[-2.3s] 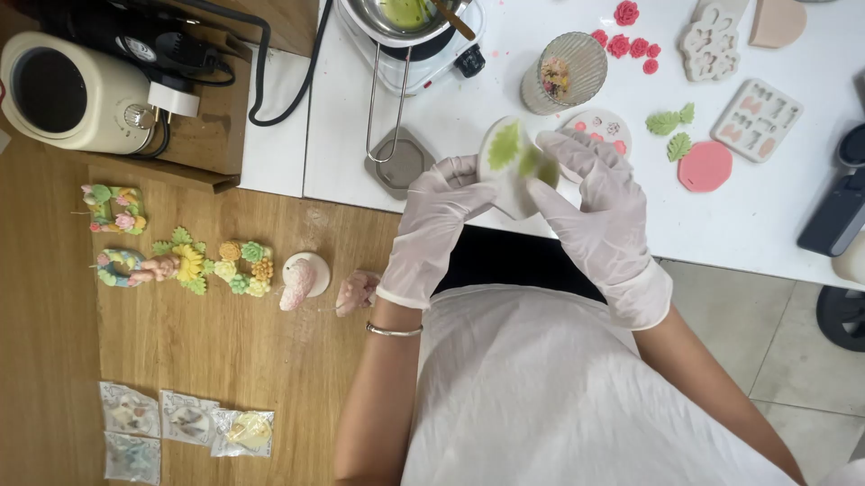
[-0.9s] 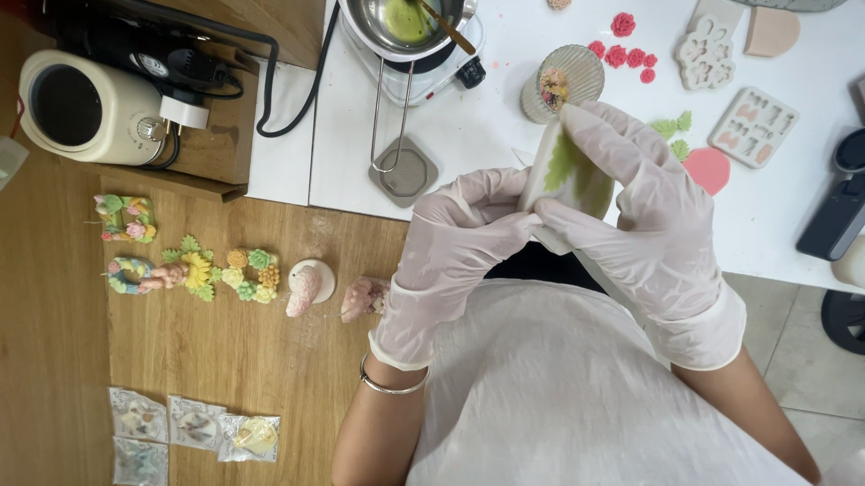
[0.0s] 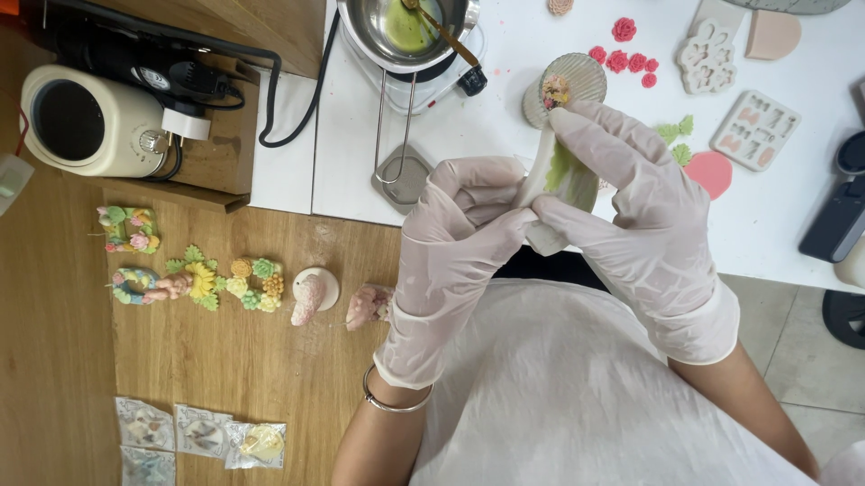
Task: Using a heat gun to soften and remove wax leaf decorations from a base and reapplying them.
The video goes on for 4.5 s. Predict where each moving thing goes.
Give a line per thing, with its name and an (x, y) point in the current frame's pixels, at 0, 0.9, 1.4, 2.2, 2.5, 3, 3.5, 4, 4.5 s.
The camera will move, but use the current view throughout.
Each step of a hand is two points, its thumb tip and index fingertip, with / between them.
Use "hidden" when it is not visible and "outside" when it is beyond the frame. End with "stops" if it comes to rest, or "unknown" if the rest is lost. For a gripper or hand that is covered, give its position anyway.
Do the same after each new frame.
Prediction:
white silicone mold with green wax leaves: (560, 184) (563, 186) (563, 189) (563, 194) (564, 194) (565, 183) (579, 170) (586, 180) (584, 188)
left hand: (525, 215)/(507, 173) (536, 221)/(503, 153) (543, 225)/(514, 162) (547, 230)/(516, 167) (547, 230)/(519, 167) (547, 223)/(507, 163) (563, 220)/(525, 163) (570, 225)/(528, 163) (571, 227)/(537, 166)
right hand: (537, 208)/(565, 121) (542, 213)/(564, 125) (553, 216)/(568, 128) (567, 204)/(570, 131) (562, 206)/(575, 127) (554, 202)/(594, 133) (570, 187)/(594, 169) (585, 187)/(614, 157) (601, 190)/(613, 165)

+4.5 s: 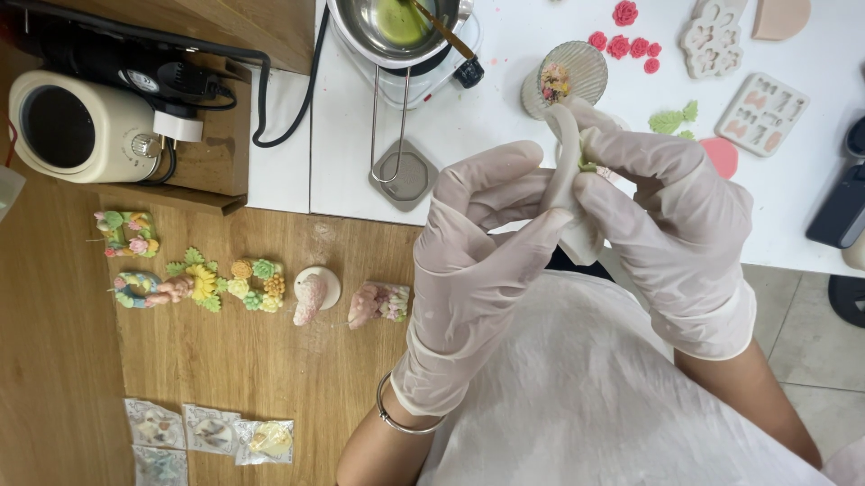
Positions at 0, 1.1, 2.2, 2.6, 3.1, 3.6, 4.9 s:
white silicone mold with green wax leaves: (572, 181) (567, 159) (646, 158) (725, 167) (765, 139) (642, 151) (570, 152)
dark handheld heat gun: (849, 185) (849, 185) outside outside outside (824, 109) (683, 88)
left hand: (558, 223)/(523, 159) (549, 202)/(510, 147) (583, 179)/(553, 134) (673, 176)/(668, 144) (723, 165)/(716, 126) (607, 183)/(597, 124) (519, 95)/(552, 100)
right hand: (589, 183)/(602, 155) (570, 181)/(589, 157) (856, 207)/outside (851, 180)/outside outside (767, 137)/(836, 85) (683, 129)/(731, 48)

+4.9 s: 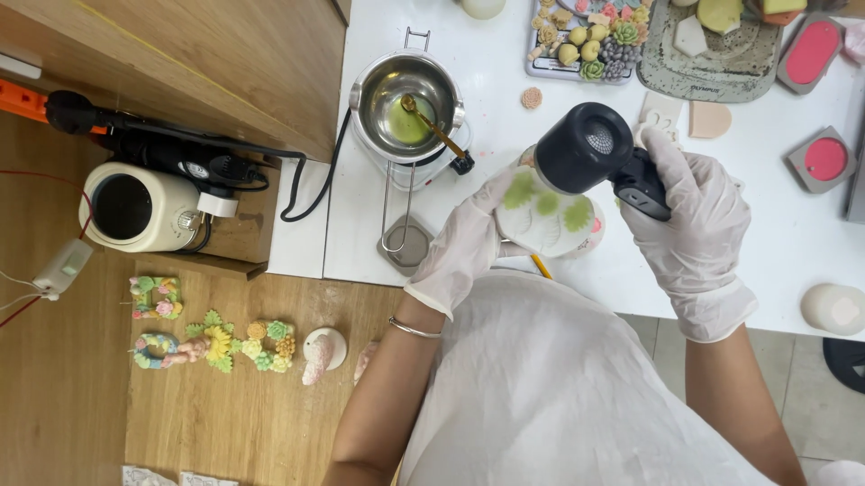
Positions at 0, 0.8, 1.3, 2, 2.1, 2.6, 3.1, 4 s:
dark handheld heat gun: (619, 167) (617, 168) (624, 168) (624, 167) (630, 166) (629, 169) (618, 178) (611, 186)
left hand: (501, 170)/(530, 174) (519, 194)/(534, 174) (508, 175)/(534, 169) (523, 199)/(535, 172) (507, 174)/(527, 167) (460, 151)/(532, 174) (464, 154)/(530, 175) (484, 162)/(522, 165)
right hand: (629, 197)/(649, 141) (628, 194)/(646, 141) (634, 194)/(653, 137) (630, 194)/(653, 139) (639, 194)/(662, 139) (638, 197)/(661, 145) (623, 204)/(651, 157) (612, 216)/(641, 157)

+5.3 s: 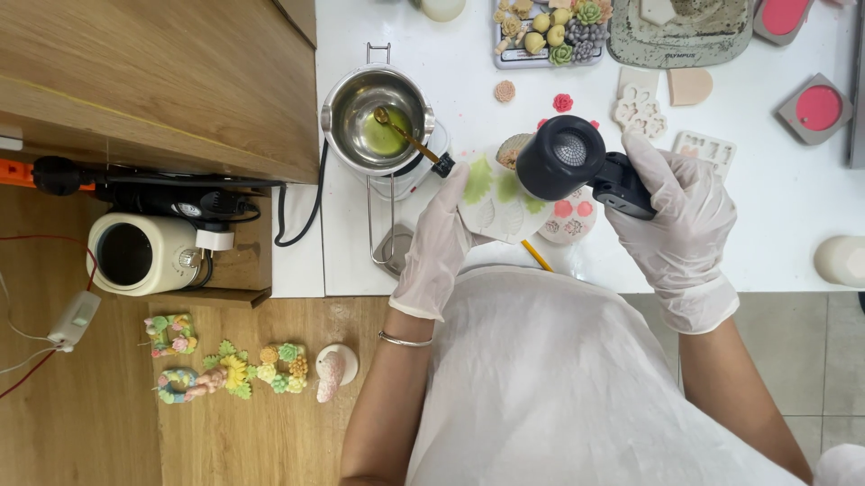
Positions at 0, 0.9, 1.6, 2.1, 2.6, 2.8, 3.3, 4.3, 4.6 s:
white silicone mold with green wax leaves: (504, 198) (522, 218) (514, 213) (514, 206) (499, 188) (504, 149) (554, 201) (668, 210) (661, 200)
dark handheld heat gun: (601, 174) (589, 172) (593, 167) (585, 167) (608, 142) (641, 103) (626, 152) (753, 161) (745, 157)
left hand: (460, 167)/(491, 161) (500, 190)/(511, 190) (494, 206)/(491, 173) (452, 167)/(487, 177) (454, 160)/(484, 159) (484, 129)/(500, 115) (542, 188)/(547, 176) (611, 173)/(639, 172) (605, 169)/(635, 161)
right hand: (613, 192)/(629, 143) (602, 198)/(619, 137) (605, 185)/(621, 128) (598, 181)/(617, 130) (618, 163)/(639, 111) (657, 125)/(682, 73) (636, 170)/(676, 111) (752, 178)/(805, 125) (734, 174)/(792, 121)

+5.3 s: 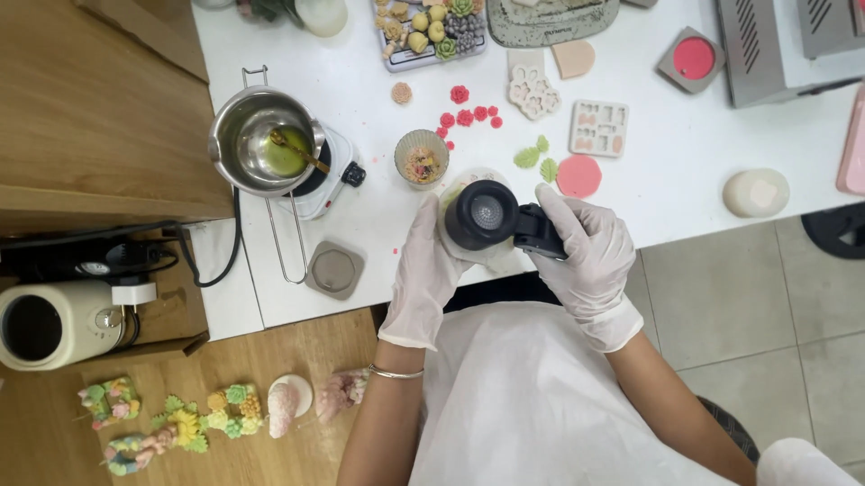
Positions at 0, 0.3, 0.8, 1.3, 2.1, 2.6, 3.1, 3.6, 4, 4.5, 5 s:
white silicone mold with green wax leaves: (473, 224) (463, 261) (494, 240) (538, 250) (538, 243) (578, 227) (576, 220) (574, 224) (577, 222) (573, 221) (569, 224)
dark handheld heat gun: (516, 225) (492, 245) (546, 210) (592, 222) (587, 212) (626, 188) (641, 193) (631, 189) (630, 189) (644, 189) (644, 191)
left hand: (428, 197)/(466, 189) (417, 220)/(451, 215) (447, 211)/(475, 204) (492, 218)/(513, 207) (496, 214)/(515, 205) (546, 201)/(566, 191) (537, 200)/(555, 189) (534, 202)/(549, 192) (538, 200)/(552, 189) (536, 200)/(548, 191) (533, 203)/(548, 196)
right hand: (536, 240)/(542, 192) (517, 268)/(517, 216) (564, 229)/(573, 182) (604, 240)/(614, 191) (596, 233)/(611, 185) (638, 209)/(659, 164) (649, 215)/(668, 167) (638, 212)/(655, 164) (637, 209)/(653, 165) (648, 205)/(665, 163) (649, 209)/(665, 165)

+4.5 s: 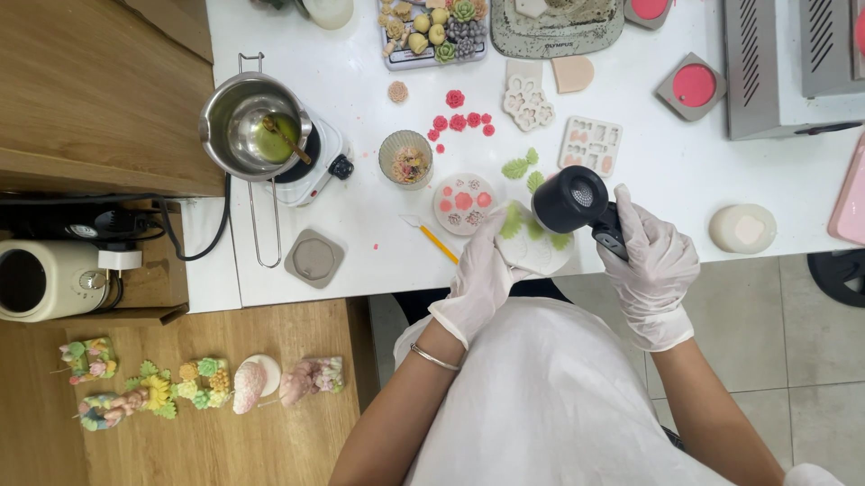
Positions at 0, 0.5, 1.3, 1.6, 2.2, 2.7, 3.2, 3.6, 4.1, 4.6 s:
white silicone mold with green wax leaves: (534, 238) (530, 240) (541, 246) (542, 244) (548, 240) (542, 236) (528, 226) (488, 212) (409, 213) (389, 233)
dark handheld heat gun: (595, 213) (594, 214) (601, 211) (602, 214) (610, 211) (600, 205) (645, 173) (663, 173) (565, 199) (565, 199)
left hand: (498, 213)/(515, 205) (494, 215)/(514, 210) (506, 217)/(528, 212) (506, 214)/(529, 207) (510, 212)/(529, 205) (497, 208)/(524, 207) (487, 213)/(512, 197) (471, 239)/(463, 188) (398, 239)/(395, 200) (365, 247)/(376, 212)
right hand: (608, 229)/(620, 189) (608, 233)/(619, 191) (616, 229)/(628, 187) (617, 232)/(627, 189) (624, 228)/(635, 184) (615, 220)/(620, 175) (633, 193)/(659, 167) (640, 190)/(672, 186) (410, 234)/(399, 192) (376, 257)/(381, 195)

